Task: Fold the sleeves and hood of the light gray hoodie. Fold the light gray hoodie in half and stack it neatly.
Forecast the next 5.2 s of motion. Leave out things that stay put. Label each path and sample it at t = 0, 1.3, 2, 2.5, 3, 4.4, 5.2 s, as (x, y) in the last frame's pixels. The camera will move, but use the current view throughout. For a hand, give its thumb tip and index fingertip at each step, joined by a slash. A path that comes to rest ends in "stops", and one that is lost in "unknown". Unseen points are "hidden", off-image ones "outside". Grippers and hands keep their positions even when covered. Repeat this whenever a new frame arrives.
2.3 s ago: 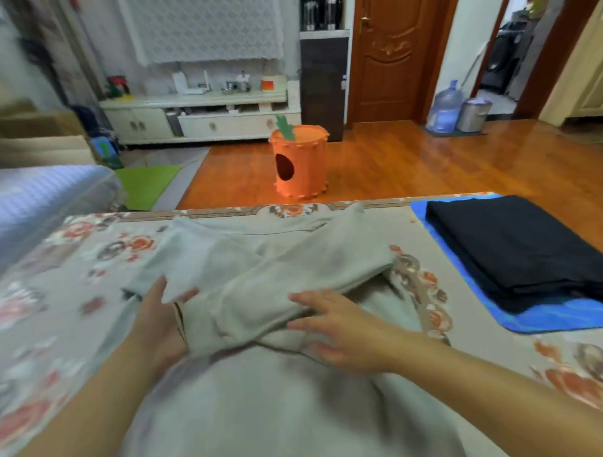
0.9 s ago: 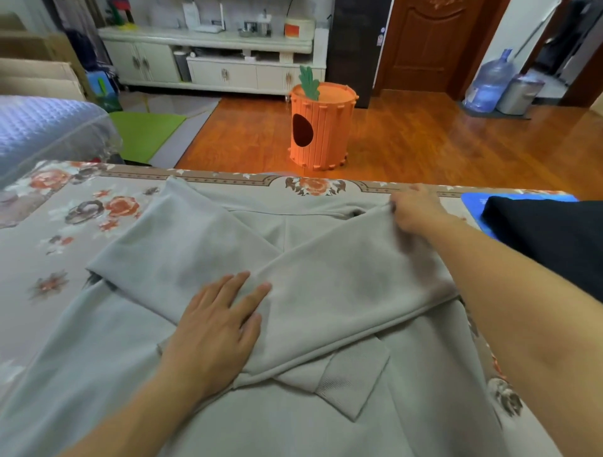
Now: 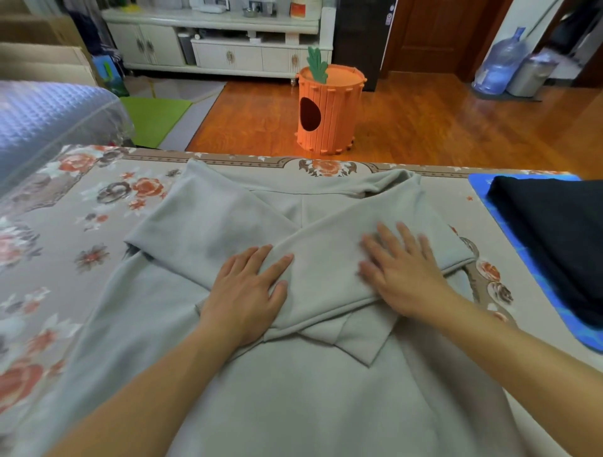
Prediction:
light gray hoodie: (292, 316) (277, 317) (333, 344) (327, 336) (303, 323) (310, 338) (311, 345)
left hand: (282, 279)/(288, 253) (63, 295)/(69, 294) (169, 295)/(148, 294) (166, 259)/(153, 264) (127, 216)/(129, 196) outside/(274, 455) (83, 425)/(123, 441)
right hand: (368, 259)/(369, 234) (295, 185)/(309, 175) (356, 285)/(358, 257) (359, 289)/(360, 258) (348, 281)/(351, 251) outside/(411, 429) (520, 398)/(453, 382)

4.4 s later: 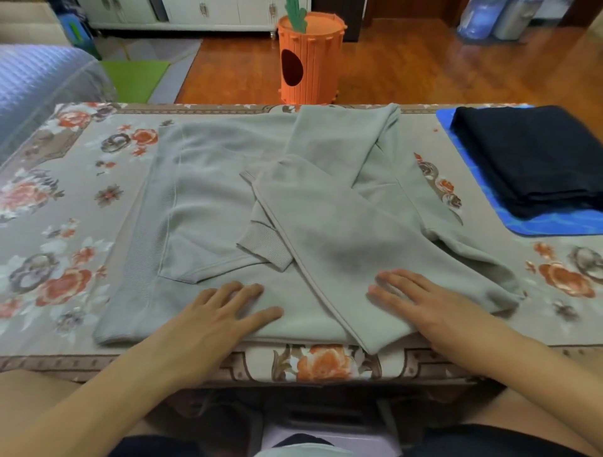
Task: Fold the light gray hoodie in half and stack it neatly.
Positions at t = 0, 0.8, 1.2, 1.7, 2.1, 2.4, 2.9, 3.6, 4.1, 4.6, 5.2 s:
light gray hoodie: (297, 231) (296, 223) (302, 209) (299, 217) (304, 215) (303, 219) (299, 239) (296, 240) (294, 228) (295, 230) (312, 257)
left hand: (220, 357)/(275, 308) (138, 280)/(167, 294) (250, 241)/(260, 208) (340, 259)/(334, 227) (208, 260)/(197, 229) (268, 303)/(274, 256) (251, 325)/(278, 273) (257, 175)/(252, 161) (230, 148)/(226, 138) (184, 157)/(182, 154) (202, 233)/(207, 222)
right hand: (421, 323)/(373, 285) (444, 247)/(403, 250) (407, 220)/(397, 208) (360, 240)/(363, 213) (361, 243)/(363, 215) (367, 269)/(368, 236) (415, 316)/(375, 269) (364, 160)/(363, 148) (348, 144)/(351, 138) (395, 149)/(396, 143) (426, 237)/(400, 224)

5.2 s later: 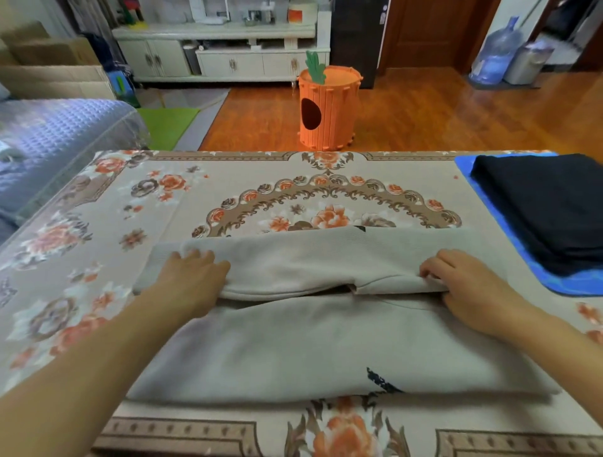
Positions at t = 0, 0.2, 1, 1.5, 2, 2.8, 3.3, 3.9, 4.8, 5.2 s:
light gray hoodie: (330, 311) (329, 307) (317, 316) (306, 318) (329, 313) (325, 314) (330, 313) (322, 312) stops
left hand: (218, 282)/(224, 270) (204, 288)/(210, 281) (397, 288)/(392, 252) (396, 292)/(391, 255) (270, 314)/(264, 272) (162, 282)/(138, 292) (168, 276)/(129, 296) (172, 320)/(171, 286) (130, 331)/(126, 315) (139, 320)/(142, 285)
right hand: (453, 294)/(424, 278) (445, 292)/(415, 280) (458, 306)/(423, 297) (419, 242)/(434, 227) (376, 261)/(385, 235) (320, 295)/(314, 267) (323, 295)/(315, 267) (317, 313)/(315, 277) (323, 308)/(317, 287) (325, 309)/(317, 286)

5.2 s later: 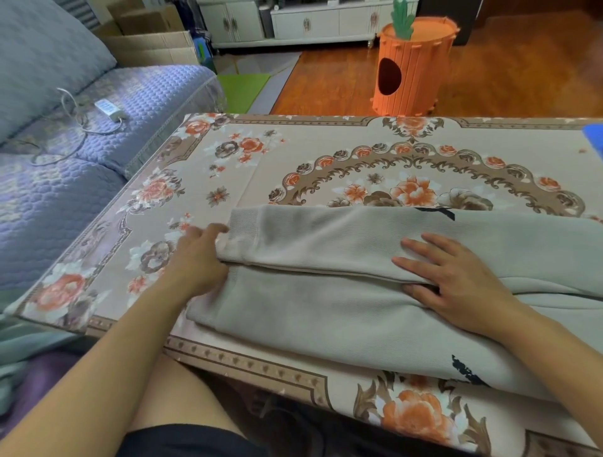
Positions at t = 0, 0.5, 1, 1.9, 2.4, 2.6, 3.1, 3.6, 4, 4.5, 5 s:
light gray hoodie: (400, 287) (402, 290) (405, 286) (361, 285) (358, 279) (442, 300) (442, 290) (463, 300) (449, 295) (444, 297) (441, 285)
left hand: (225, 268)/(227, 238) (225, 269)/(236, 267) (246, 225)/(212, 246) (183, 202)/(167, 211) (286, 155)/(281, 164) (430, 181)/(421, 171) (541, 277)/(528, 256) (523, 236)/(495, 218) (474, 237)/(455, 222) (441, 255)/(424, 245) (429, 233)/(413, 222)
right hand: (405, 284)/(395, 260) (403, 288)/(393, 262) (415, 266)/(398, 242) (353, 274)/(340, 245) (349, 279)/(338, 254) (476, 249)/(454, 226) (588, 263)/(564, 263) (546, 301)/(561, 312) (531, 282)/(549, 251) (547, 312)/(527, 292) (560, 280)/(539, 259)

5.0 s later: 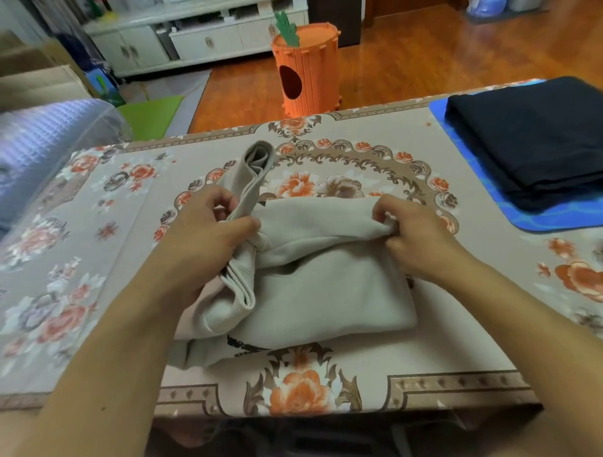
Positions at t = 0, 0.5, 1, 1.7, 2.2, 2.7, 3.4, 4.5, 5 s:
light gray hoodie: (292, 269) (299, 273) (280, 281) (272, 270) (291, 275) (306, 260) (310, 270) (320, 274) (318, 268)
left hand: (260, 225)/(244, 218) (273, 242)/(261, 235) (225, 228)/(209, 226) (220, 221)/(203, 216) (241, 239)/(226, 229) (341, 189)/(335, 148) (413, 243)/(389, 240) (308, 257)/(294, 224) (255, 287)/(219, 260)
right hand: (396, 238)/(375, 225) (371, 260)/(366, 242) (287, 276)/(294, 267) (302, 255)/(302, 251) (346, 257)/(331, 250) (365, 275)/(334, 266) (444, 246)/(415, 245) (314, 222)/(323, 192) (321, 217)/(334, 182)

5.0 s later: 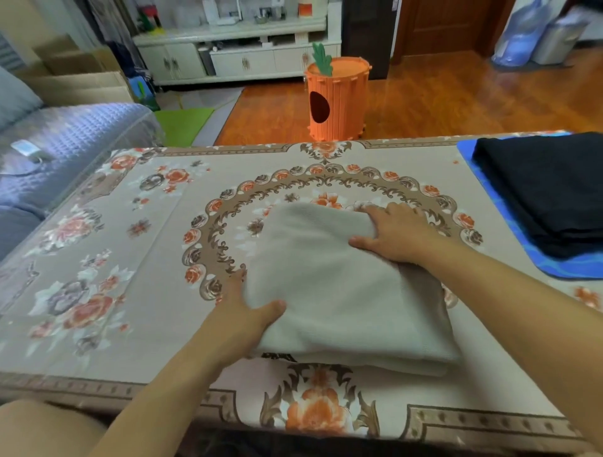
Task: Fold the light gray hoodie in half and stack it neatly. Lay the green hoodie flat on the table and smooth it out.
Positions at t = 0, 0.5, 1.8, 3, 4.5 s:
light gray hoodie: (344, 287) (363, 309) outside (578, 200) hidden
left hand: (286, 299)/(251, 268) (352, 247)/(346, 224) (557, 104)/(520, 112) (565, 154)/(546, 136) outside
right hand: (350, 239)/(363, 207) (387, 301)/(388, 268) outside (569, 138)/(573, 132) outside

